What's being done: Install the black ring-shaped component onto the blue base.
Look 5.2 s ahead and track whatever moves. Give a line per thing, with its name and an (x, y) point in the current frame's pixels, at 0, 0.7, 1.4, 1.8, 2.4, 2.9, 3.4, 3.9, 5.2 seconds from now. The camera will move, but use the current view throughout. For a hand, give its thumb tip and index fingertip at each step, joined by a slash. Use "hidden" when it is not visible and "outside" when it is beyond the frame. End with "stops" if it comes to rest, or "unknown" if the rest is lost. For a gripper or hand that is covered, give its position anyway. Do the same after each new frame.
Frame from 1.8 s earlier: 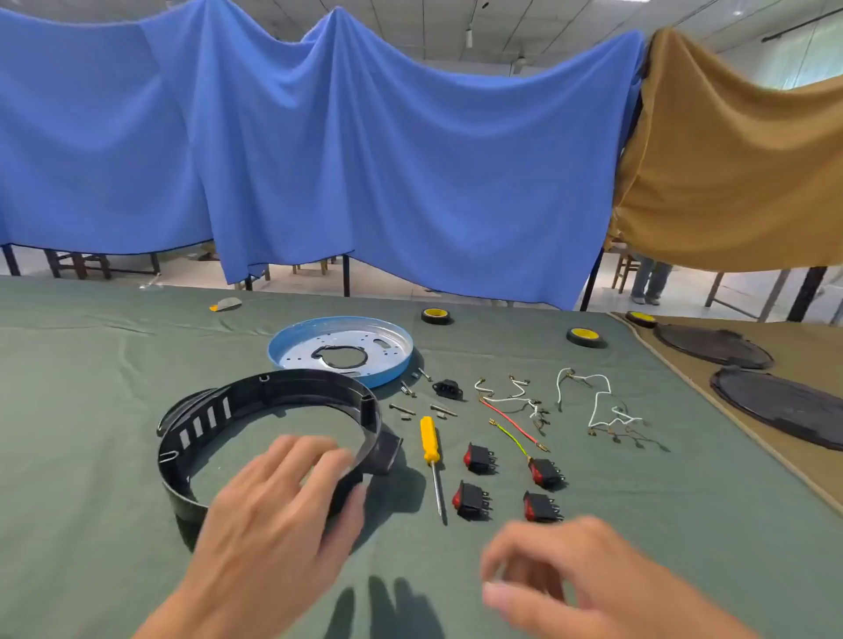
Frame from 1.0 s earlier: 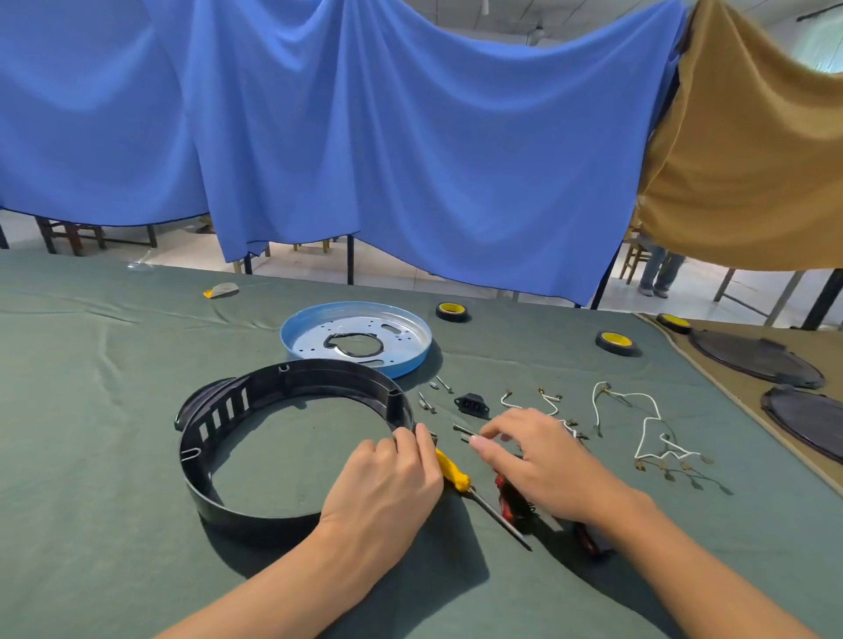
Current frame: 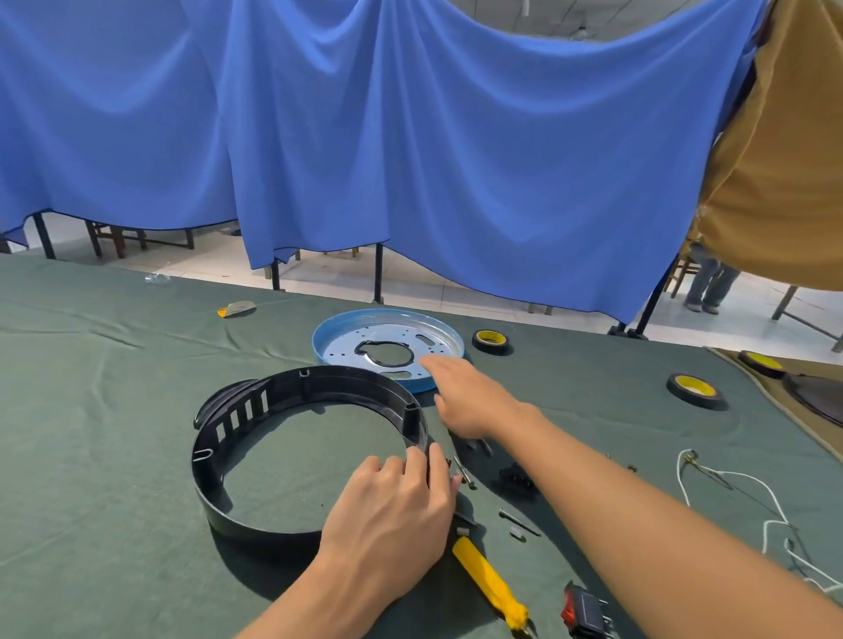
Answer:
black plastic ring: (311, 455) (322, 439) (338, 405) (333, 431) (260, 441) (260, 441) (260, 441) (260, 441) (337, 428)
round blue base: (387, 350) (450, 283) (479, 307) (533, 352) (486, 492) (343, 544) (388, 619) outside outside
yellow-handled screwdriver: (503, 601) (503, 601) (503, 601) (503, 601) (503, 601) (599, 556) (691, 512) hidden (782, 620)
left hand: (439, 477)/(419, 446) (430, 462)/(418, 447) (450, 413)/(434, 413) (448, 396)/(420, 366) (339, 399)/(358, 441) (221, 471)/(259, 465) (292, 491)/(282, 501) (279, 535)/(261, 561) (395, 449)/(383, 421)
right hand: (438, 393)/(419, 355) (464, 335)/(454, 332) (524, 352)/(522, 350) (637, 358)/(629, 353) (723, 509)/(669, 513) (510, 630)/(537, 609) (717, 546)/(743, 539) (687, 593)/(705, 572) (491, 482)/(483, 459)

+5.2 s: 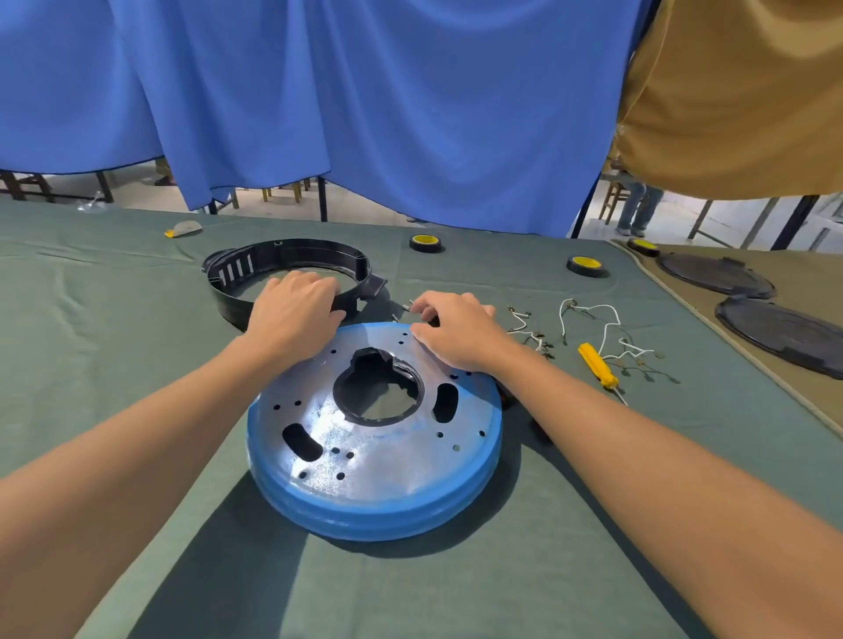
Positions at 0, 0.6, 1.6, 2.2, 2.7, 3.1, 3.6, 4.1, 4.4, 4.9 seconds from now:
black plastic ring: (290, 277) (301, 257) (496, 202) (476, 193) (448, 213) (436, 231) (426, 263) (411, 269) (392, 219) (398, 330)
left hand: (341, 304)/(329, 287) (344, 286)/(332, 286) (440, 179)/(454, 188) (392, 173)/(407, 171) (331, 167)/(338, 172) (296, 192)/(304, 205) (277, 264)/(299, 215) (278, 256)/(286, 218) (251, 229)/(265, 217) (269, 295)/(273, 309)
right hand: (415, 315)/(410, 305) (407, 301)/(403, 291) (547, 258)/(549, 250) (536, 249)/(528, 264) (516, 253)/(532, 248) (514, 252)/(535, 227) (503, 282)/(558, 244) (493, 296)/(539, 251) (485, 259)/(525, 219) (491, 290)/(522, 320)

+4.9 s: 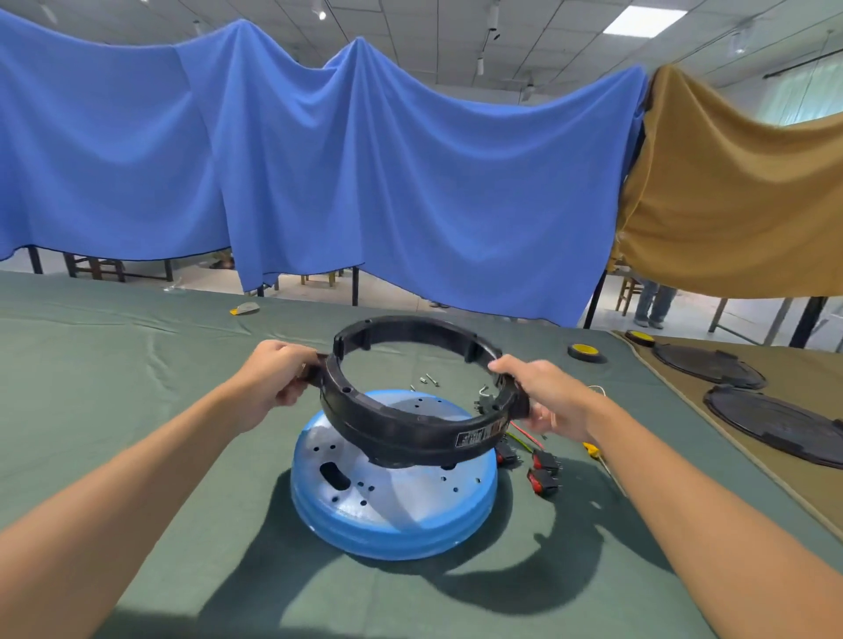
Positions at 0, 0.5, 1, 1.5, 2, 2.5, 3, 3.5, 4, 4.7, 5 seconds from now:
black plastic ring: (415, 389) (400, 432) (396, 443) (398, 448) (397, 450) (397, 452) (397, 449) (372, 444) (325, 426) (317, 398) (322, 398)
round blue base: (394, 477) (394, 477) (394, 477) (394, 477) (394, 477) (394, 477) (391, 476) (367, 473) (324, 451) (321, 418) (325, 420)
left hand: (321, 362)/(324, 371) (315, 359)/(310, 420) (336, 356)/(317, 393) (367, 368)/(337, 396) (363, 373)/(344, 386) (368, 376)/(349, 385) (396, 400)/(381, 384) (370, 401)/(356, 381) (314, 392)/(297, 375) (291, 365)/(267, 360) (298, 361)/(268, 355)
right hand: (488, 365)/(512, 390) (474, 407)/(486, 434) (467, 403)/(485, 423) (444, 388)/(452, 402) (443, 385)/(448, 402) (439, 388)/(447, 403) (442, 377)/(487, 416) (442, 371)/(452, 425) (405, 342)/(412, 380) (410, 313)/(404, 353) (409, 321)/(400, 352)

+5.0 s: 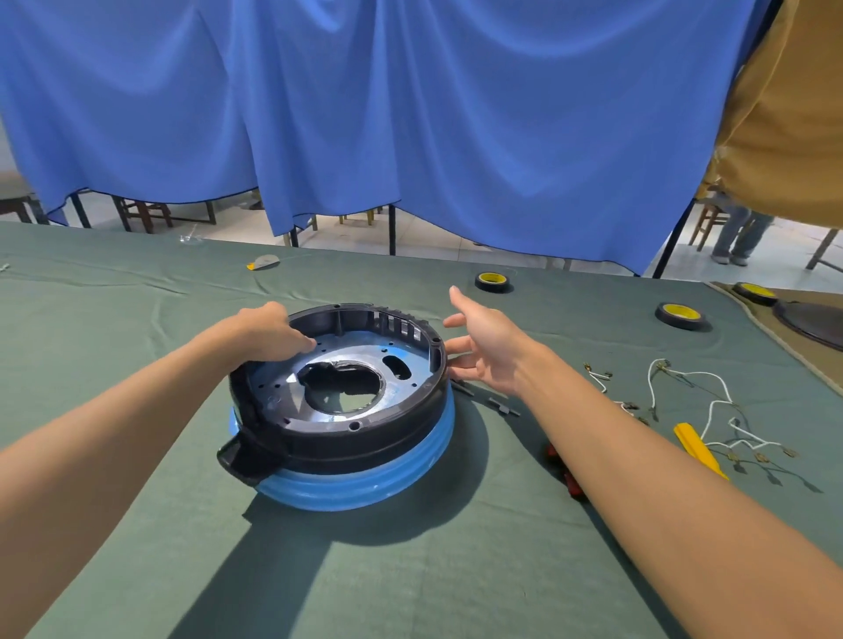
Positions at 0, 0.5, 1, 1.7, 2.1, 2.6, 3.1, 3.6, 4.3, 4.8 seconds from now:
black plastic ring: (340, 386) (361, 413) (364, 406) (364, 412) (361, 421) (349, 420) (348, 416) (352, 415) stops
round blue base: (342, 419) (359, 446) stops
left hand: (309, 339)/(276, 330) (327, 347)/(284, 341) (333, 344)/(312, 343) (336, 343)/(314, 341) (424, 321)/(427, 310) (468, 340)/(444, 348) (391, 334)/(420, 326) (399, 339)/(429, 314) (403, 342)/(428, 326) (406, 327)/(421, 306)
right hand: (449, 287)/(437, 326) (414, 337)/(428, 330) (454, 340)/(428, 315) (458, 337)/(443, 325) (492, 375)/(471, 369) (495, 406)/(487, 407) (504, 398)/(495, 409) (449, 333)/(443, 335) (444, 335)/(439, 338) (442, 348)/(445, 353)

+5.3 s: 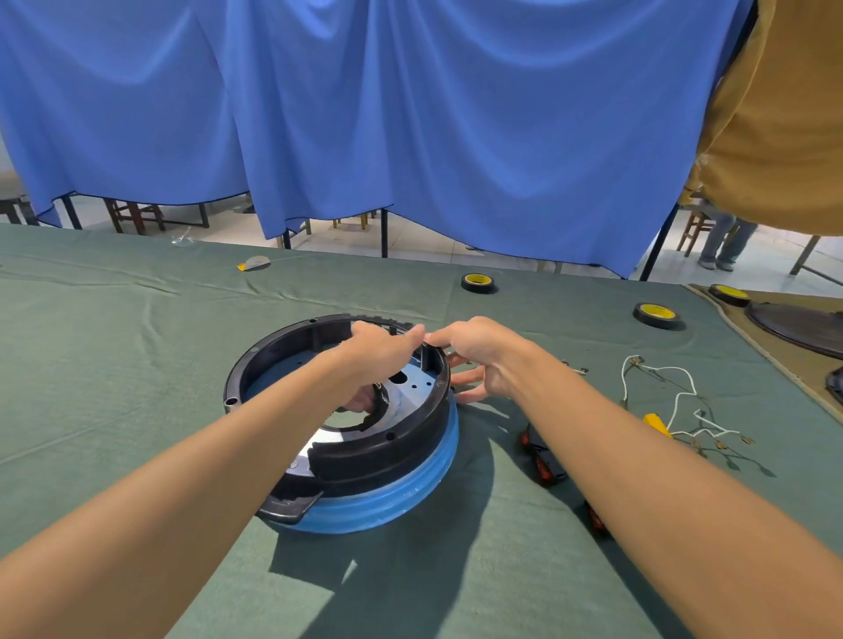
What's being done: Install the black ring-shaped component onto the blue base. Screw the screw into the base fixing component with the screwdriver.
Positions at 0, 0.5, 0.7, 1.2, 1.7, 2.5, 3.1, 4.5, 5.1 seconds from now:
black plastic ring: (337, 404) (299, 392) (296, 385) (307, 380) (308, 381) (307, 379) (307, 380) (334, 354) (340, 307)
round blue base: (345, 437) (310, 426) (307, 419) (317, 417) (316, 415) (309, 411) (309, 412) (343, 409) (416, 327)
long silver screw: hidden hidden hidden hidden hidden hidden hidden (459, 363) (488, 272)
left hand: (420, 324)/(356, 333) (411, 338)/(367, 357) (408, 338)/(367, 353) (415, 367)/(365, 370) (408, 361)/(359, 360) (400, 450)/(394, 367) (392, 455)/(391, 369) (405, 418)/(401, 305) (410, 265)/(391, 186)
right hand: (426, 342)/(431, 348) (400, 361)/(416, 378) (410, 352)/(420, 376) (490, 364)/(478, 370) (506, 372)/(495, 369) (494, 374)/(480, 368) (487, 389)/(472, 382) (457, 354)/(452, 343) (495, 256)/(490, 243)

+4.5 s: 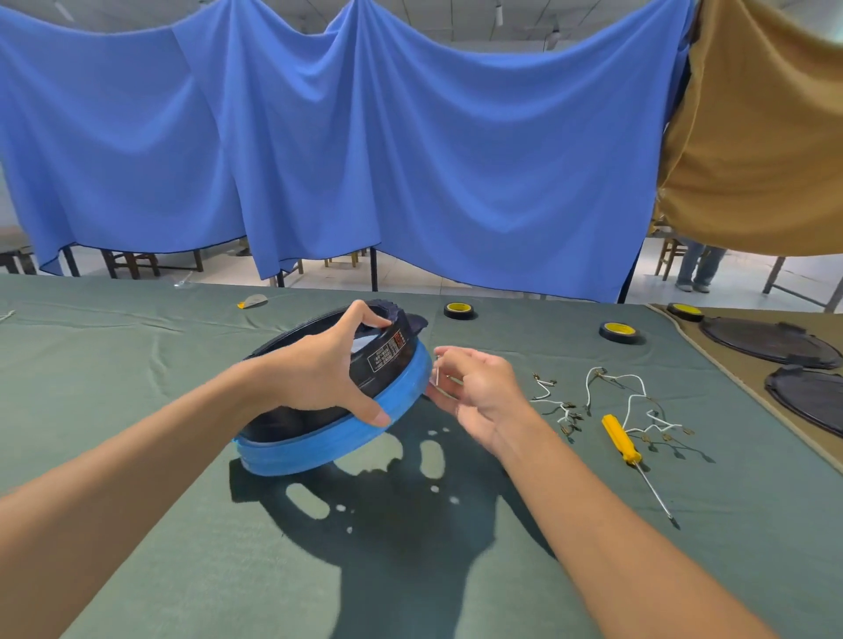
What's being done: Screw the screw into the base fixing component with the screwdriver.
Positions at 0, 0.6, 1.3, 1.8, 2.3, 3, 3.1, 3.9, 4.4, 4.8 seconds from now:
black plastic ring: (329, 369) (333, 325) (352, 464) (351, 494) (374, 507) (388, 513) (385, 514) (386, 512) (395, 517) (398, 517)
round blue base: (337, 415) (393, 338) (402, 392) (375, 410) (379, 422) (415, 430) (414, 431) (416, 429) (424, 432) (428, 430)
long silver screw: (436, 374) (450, 295) (380, 340) (339, 370) (326, 390) (344, 373) (343, 374) (338, 381) hidden hidden
left hand: (390, 421)/(385, 327) (384, 289)/(371, 232) (318, 342)/(374, 343) (273, 388)/(316, 376) (301, 371)/(330, 397) (326, 356)/(359, 399) (327, 356)/(360, 400) (334, 387)/(352, 404) (333, 383)/(351, 398) (334, 381)/(350, 396)
right hand: (434, 368)/(430, 357) (456, 283)/(451, 273) (384, 321)/(376, 312) (340, 350)/(330, 343) (325, 369)/(311, 371) (342, 353)/(338, 353) (340, 354)/(335, 354) (344, 370)/(332, 376) (330, 375)/(336, 380) (336, 360)/(321, 354)

